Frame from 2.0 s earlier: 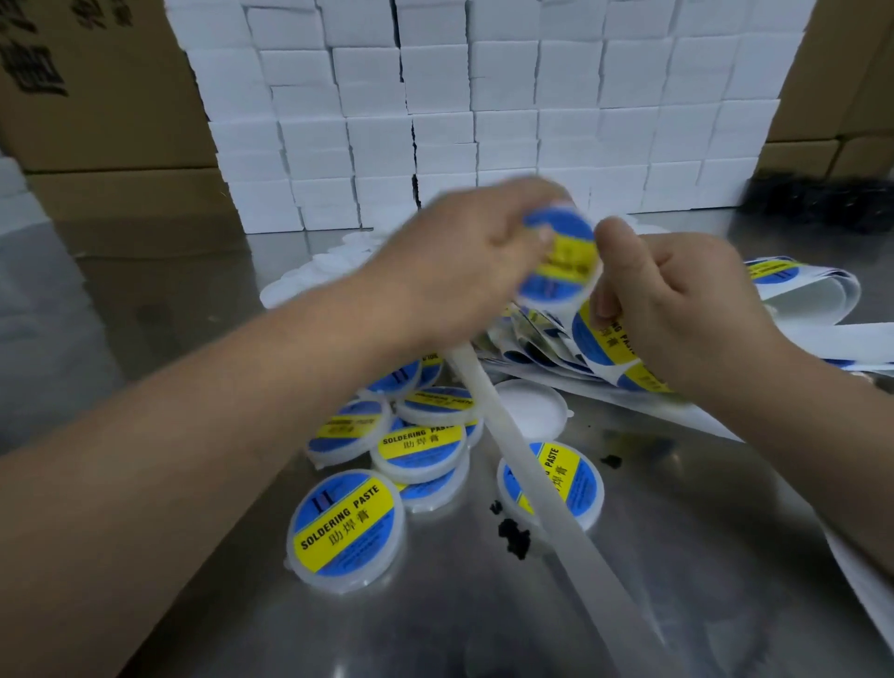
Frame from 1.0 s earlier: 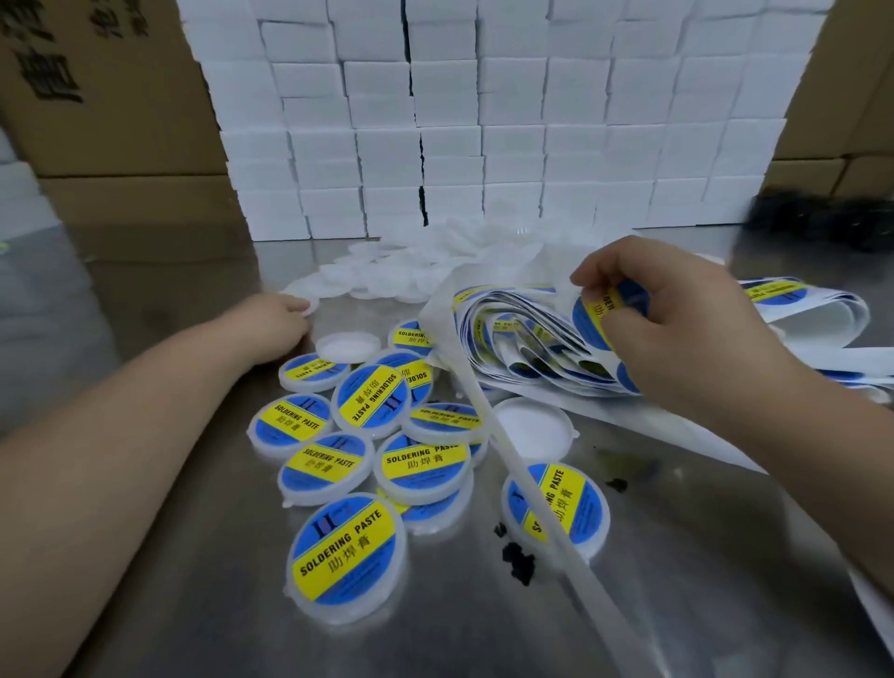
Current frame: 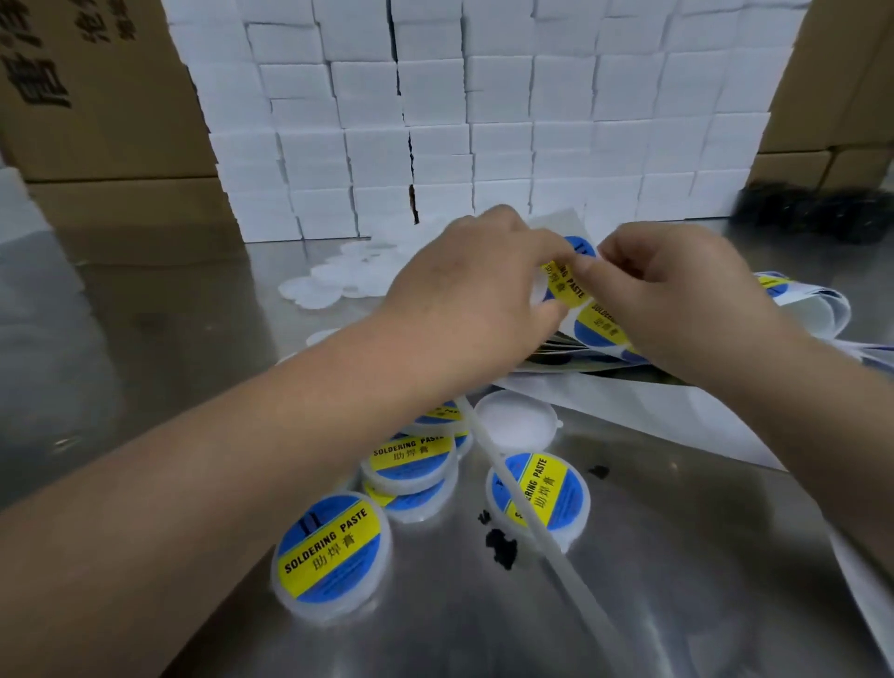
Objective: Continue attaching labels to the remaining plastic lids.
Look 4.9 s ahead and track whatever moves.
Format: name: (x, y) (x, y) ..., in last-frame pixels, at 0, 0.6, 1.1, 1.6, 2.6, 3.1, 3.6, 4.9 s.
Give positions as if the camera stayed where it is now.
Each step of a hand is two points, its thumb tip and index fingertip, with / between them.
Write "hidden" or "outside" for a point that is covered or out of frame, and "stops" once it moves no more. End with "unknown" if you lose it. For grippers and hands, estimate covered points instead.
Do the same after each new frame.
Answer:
round white plastic lid: (538, 285) (523, 295) hidden hidden (447, 231) (444, 213) (460, 230) (491, 253)
long strip of blue and yellow labels: (587, 308) (571, 354) (570, 359) (569, 346) (603, 330) (607, 330) (603, 329) (588, 341)
round soldering paste sticker: (567, 273) (549, 289) (549, 305) (549, 296) (554, 255) (540, 248) (549, 263) (512, 270)
round soldering paste sticker: (603, 323) (572, 362) (571, 366) (569, 346) (603, 328) (607, 328) (603, 326) (588, 340)
left hand: (572, 281)/(590, 233) (559, 296)/(555, 262) (547, 297)/(554, 284) (568, 290)/(548, 283) (526, 234)/(474, 207) (516, 231)/(451, 183) (515, 265)/(460, 207) (482, 217)/(533, 212)
right hand: (569, 245)/(590, 285) (573, 293)/(564, 272) (555, 308)/(563, 298) (550, 303)/(554, 283) (605, 205)/(571, 286) (598, 208)/(579, 279) (571, 235)/(568, 278) (537, 270)/(542, 286)

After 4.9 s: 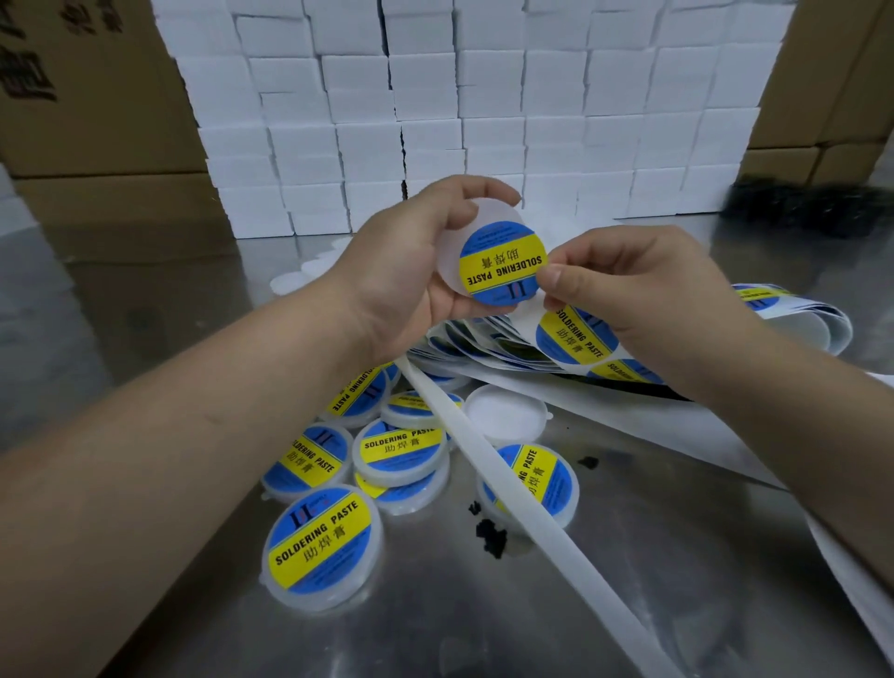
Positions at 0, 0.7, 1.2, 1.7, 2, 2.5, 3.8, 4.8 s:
round white plastic lid: (481, 246) (497, 264) (501, 265) (502, 269) (501, 271) (502, 275) (529, 270) (323, 304)
long strip of blue and yellow labels: (577, 333) (578, 339) (578, 342) stops
round soldering paste sticker: (501, 263) (501, 269) (502, 272) (503, 275) (503, 276) (503, 279) (529, 271) (323, 301)
round soldering paste sticker: (577, 331) (578, 339) (578, 342) stops
round soldering paste sticker: (624, 372) (626, 377) (627, 380) (626, 381) (627, 382) (627, 384) stops
left hand: (472, 210)/(522, 204) (513, 216)/(541, 216) (539, 248)/(548, 223) (538, 251)/(548, 223) (539, 255)/(551, 224) (535, 262)/(554, 230) (537, 252)/(560, 235) (341, 287)/(364, 312)
right hand: (527, 263)/(531, 279) (526, 265)/(526, 280) (523, 265)/(531, 282) (526, 260)/(535, 284) (528, 255)/(532, 281) (526, 261)/(531, 287) (538, 243)/(554, 305) (574, 220)/(563, 310)

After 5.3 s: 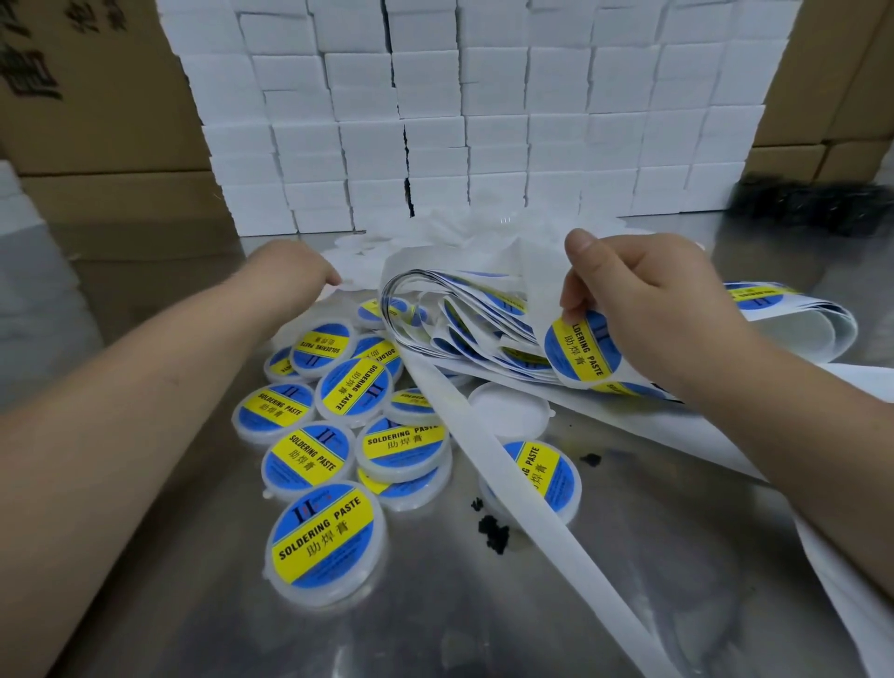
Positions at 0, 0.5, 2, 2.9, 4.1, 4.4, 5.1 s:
round white plastic lid: hidden (327, 281) (512, 279) hidden hidden hidden (487, 265)
long strip of blue and yellow labels: (583, 347) (584, 347) (587, 321) (536, 338) (529, 314) (520, 292) (561, 299)
round soldering paste sticker: (583, 347) (584, 347) (560, 262) (505, 301) (447, 268) (432, 241) (523, 236)
round soldering paste sticker: (629, 390) (630, 387) (592, 327) (534, 337) (480, 290) (467, 265) (552, 272)
left hand: (314, 285)/(321, 257) (324, 294)/(319, 256) (553, 279)/(558, 256) (523, 301)/(511, 280) (461, 258)/(450, 252) (442, 243)/(435, 244) (528, 261)/(515, 234)
right hand: (570, 225)/(565, 311) (564, 229)/(565, 310) (556, 232)/(600, 237) (593, 366)/(589, 282) (589, 381)/(566, 283) (678, 281)/(681, 237) (553, 269)/(564, 278)

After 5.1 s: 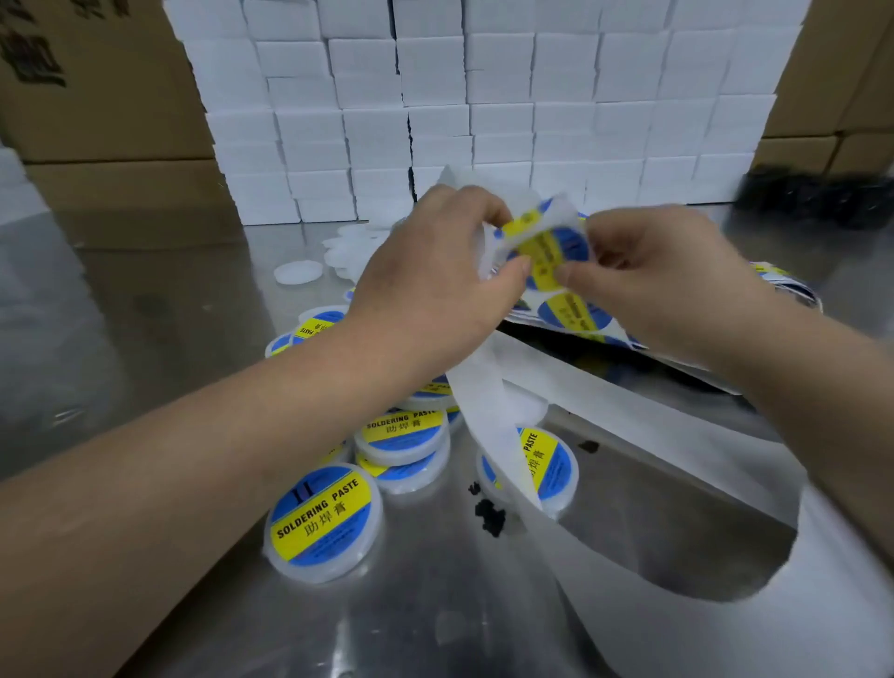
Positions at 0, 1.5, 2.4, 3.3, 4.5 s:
round white plastic lid: (487, 252) (432, 233) (446, 249) (460, 247) (483, 274)
long strip of blue and yellow labels: (562, 287) (588, 298) (591, 308) (574, 335) (575, 342)
round soldering paste sticker: (524, 222) (507, 223) (529, 249) (493, 276) (488, 279)
round soldering paste sticker: (553, 259) (585, 290) (590, 304) (574, 333) (575, 340)
left hand: (529, 247)/(516, 220) (475, 201)/(456, 230) (508, 262)/(459, 219) (460, 213)/(498, 196) (520, 254)/(528, 223)
right hand: (554, 256)/(565, 265) (602, 248)/(544, 243) (550, 242)/(554, 266) (522, 280)/(513, 279) (520, 283)/(513, 281)

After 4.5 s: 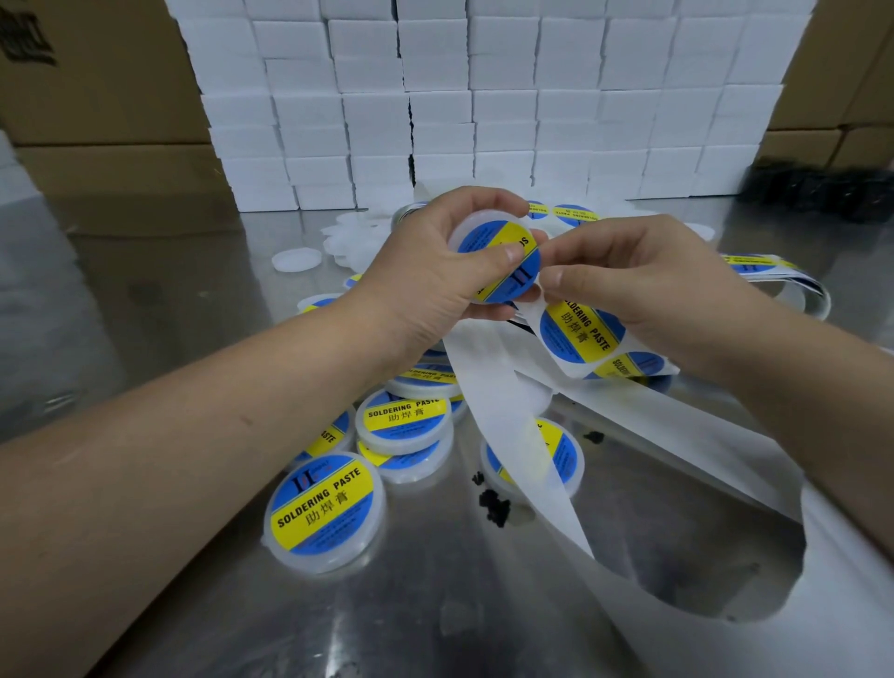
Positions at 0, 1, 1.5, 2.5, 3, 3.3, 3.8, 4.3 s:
round white plastic lid: (493, 256) (473, 231) (530, 269) (381, 278) (375, 331) stops
long strip of blue and yellow labels: (583, 330) (580, 330) (585, 340) (600, 312) (598, 314) (599, 313) (587, 278) (576, 279)
round soldering paste sticker: (499, 261) (476, 234) (531, 271) (381, 276) (375, 328) stops
round soldering paste sticker: (583, 328) (580, 328) (585, 339) (599, 310) (598, 312) (599, 310) (587, 266) (573, 254)
left hand: (527, 240)/(536, 207) (499, 200)/(498, 179) (541, 223)/(546, 241) (389, 231)/(429, 260) (394, 190)/(436, 243) (327, 210)/(348, 210) (392, 265)/(382, 268) (347, 167)/(349, 184)
right hand: (526, 270)/(521, 267) (533, 249)/(531, 285) (535, 261)/(547, 300) (578, 225)/(564, 272) (569, 232)/(560, 275) (582, 245)/(559, 269) (604, 263)/(550, 240) (577, 242)/(596, 169)

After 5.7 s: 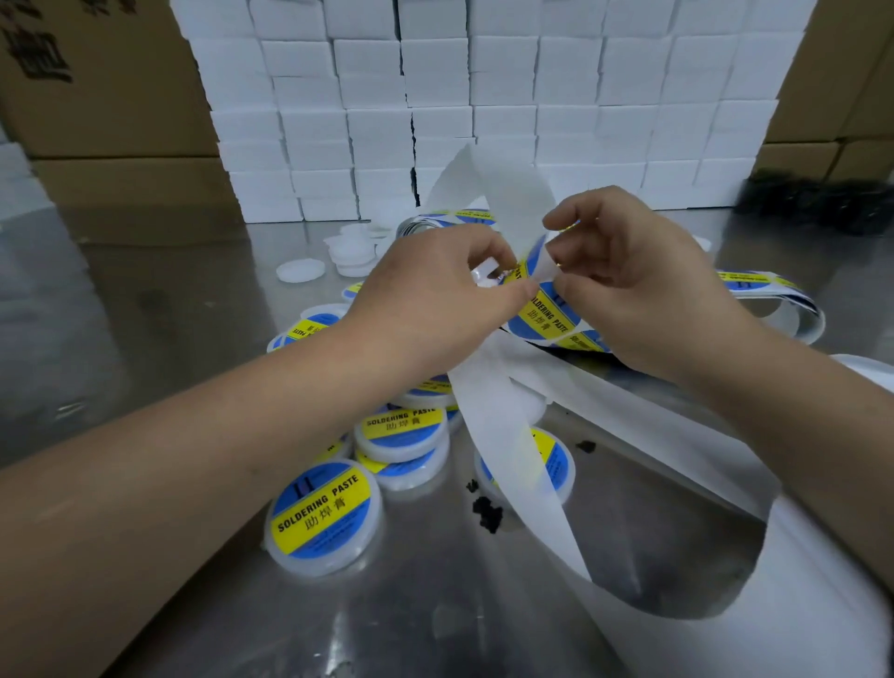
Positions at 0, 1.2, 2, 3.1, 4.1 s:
round white plastic lid: (486, 271) (443, 238) (455, 242) (489, 269) (487, 271)
long strip of blue and yellow labels: (548, 312) (576, 308) (583, 308) (573, 338) (573, 346)
round soldering paste sticker: (527, 263) (525, 231) (530, 243) (496, 273) (490, 277)
left hand: (538, 272)/(518, 277) (490, 209)/(469, 217) (493, 247)/(476, 198) (518, 255)/(536, 228) (521, 252)/(543, 226)
right hand: (557, 276)/(539, 235) (576, 271)/(539, 276) (548, 237)/(547, 268) (520, 301)/(505, 290) (514, 302)/(497, 301)

